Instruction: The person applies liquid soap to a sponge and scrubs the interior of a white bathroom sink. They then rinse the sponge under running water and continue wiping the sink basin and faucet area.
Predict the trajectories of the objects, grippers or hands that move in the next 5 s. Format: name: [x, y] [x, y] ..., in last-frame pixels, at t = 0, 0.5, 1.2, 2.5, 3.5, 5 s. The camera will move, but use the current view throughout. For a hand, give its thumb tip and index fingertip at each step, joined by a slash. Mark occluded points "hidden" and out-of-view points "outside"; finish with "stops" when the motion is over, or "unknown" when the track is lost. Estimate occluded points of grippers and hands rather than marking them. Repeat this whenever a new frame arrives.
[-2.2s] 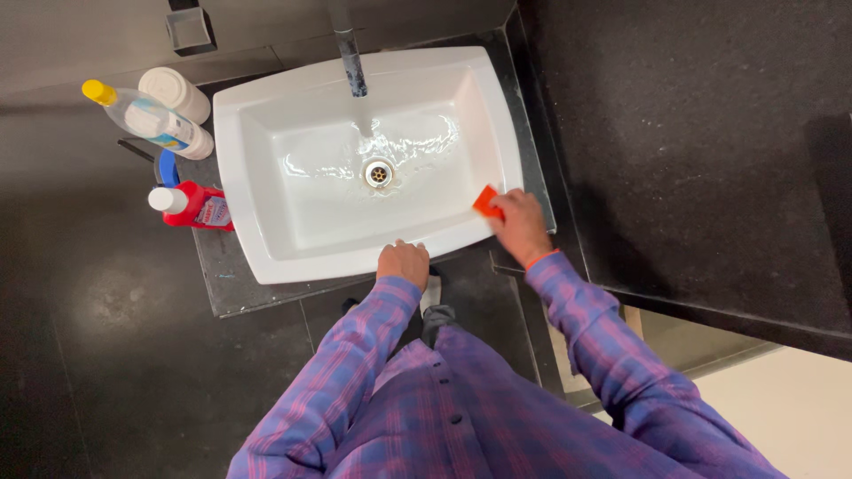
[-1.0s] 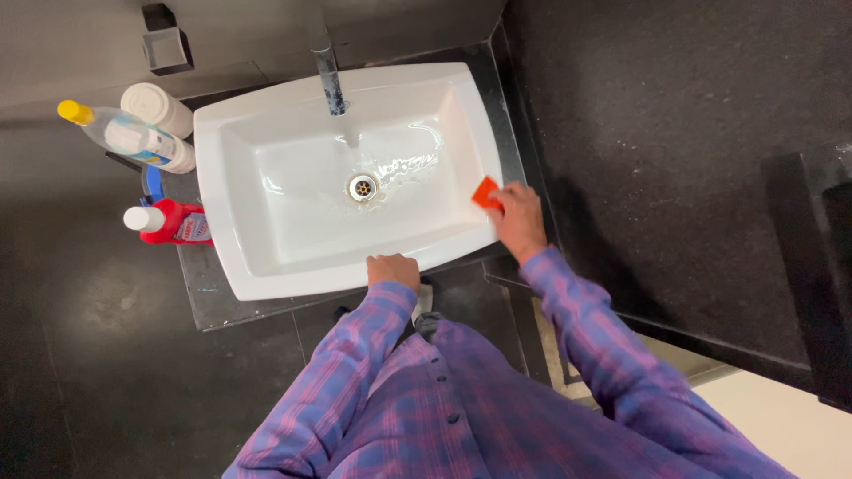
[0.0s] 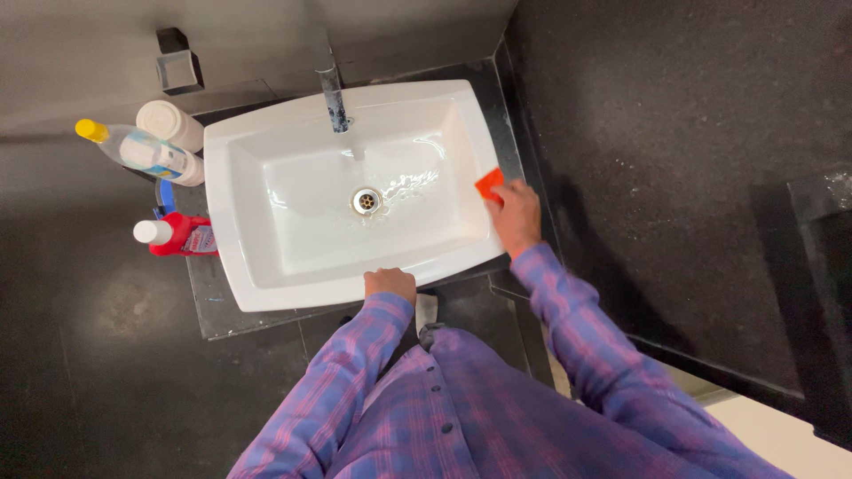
orange sponge: [491, 185] [487, 160] [492, 168] [458, 251] [393, 277] [251, 314]
left hand: [402, 292]/[403, 291] [402, 291]/[403, 291] [402, 289]/[404, 291] [404, 289]/[404, 288] [338, 324]/[342, 299] [220, 335]/[205, 293]
right hand: [487, 202]/[493, 191] [484, 175]/[490, 167] [489, 182]/[493, 177] [463, 267]/[462, 259] [393, 293]/[396, 288] [259, 330]/[258, 325]

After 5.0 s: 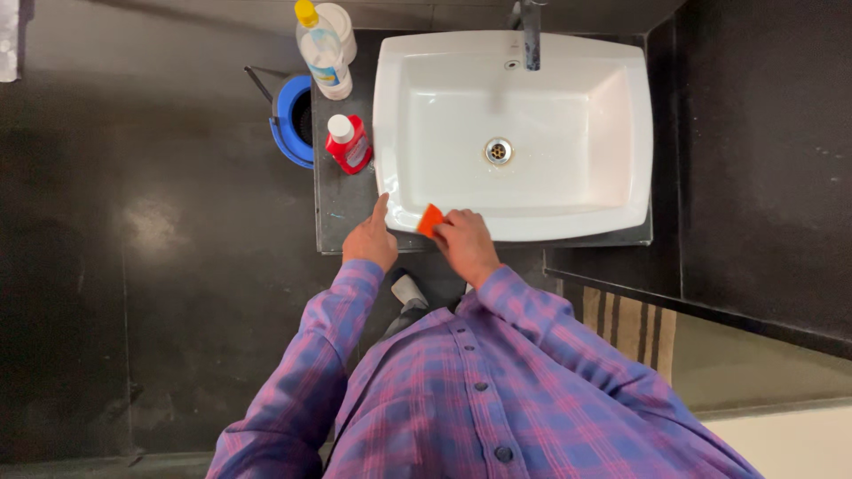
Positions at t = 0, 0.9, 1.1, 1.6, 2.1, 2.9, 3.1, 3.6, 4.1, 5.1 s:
orange sponge: [431, 222] [407, 212] [411, 217] [410, 216] [409, 213] [389, 202] [393, 188] [377, 178] [378, 195] [418, 214]
red bottle with white cap: [349, 144] [349, 144] [349, 144] [349, 140] [324, 109] [323, 98] stops
left hand: [385, 236]/[383, 193] [382, 235]/[368, 202] [361, 204]/[337, 180] [353, 149]/[328, 122] [322, 121]/[306, 85] [322, 155]/[309, 127] [359, 201]/[364, 189] [358, 225]/[360, 199] [359, 229]/[360, 206] [371, 222]/[378, 202]
right hand: [435, 239]/[436, 234] [416, 230]/[414, 222] [420, 233]/[416, 226] [417, 234]/[414, 227] [416, 231]/[413, 223] [398, 220]/[388, 205] [399, 207]/[391, 191] [386, 194]/[374, 179] [386, 213]/[375, 197] [420, 230]/[414, 216]

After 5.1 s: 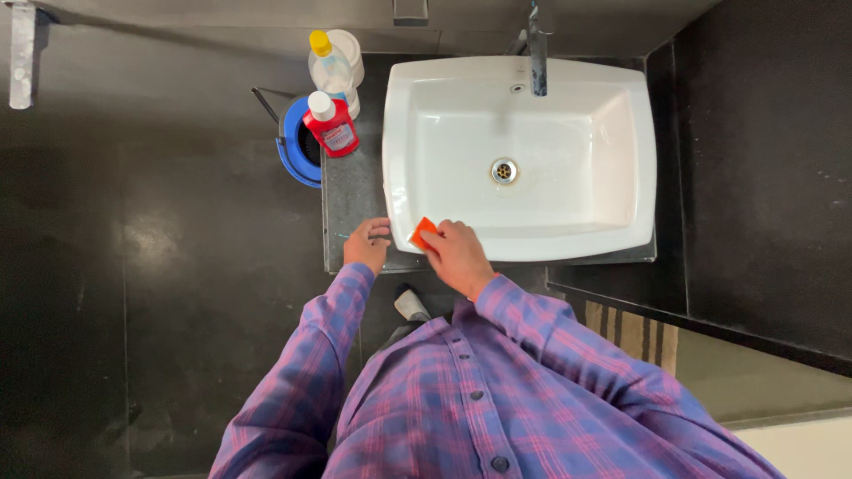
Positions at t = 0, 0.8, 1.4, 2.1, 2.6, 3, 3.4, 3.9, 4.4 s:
orange sponge: [426, 236] [459, 229] [494, 232] [565, 225] [631, 218] [617, 227] [647, 207] [670, 181] [676, 175]
left hand: [379, 243]/[386, 223] [378, 241]/[385, 222] [383, 239]/[384, 219] [454, 233]/[457, 204] [504, 236]/[514, 229] [553, 243]/[557, 235] [568, 243]/[568, 238] stops
right hand: [429, 251]/[422, 237] [458, 244]/[454, 229] [494, 248]/[494, 229] [562, 240]/[565, 225] [626, 230]/[630, 219] [615, 243]/[618, 230] [645, 224]/[649, 211] [664, 197]/[670, 186] [670, 190]/[675, 179]

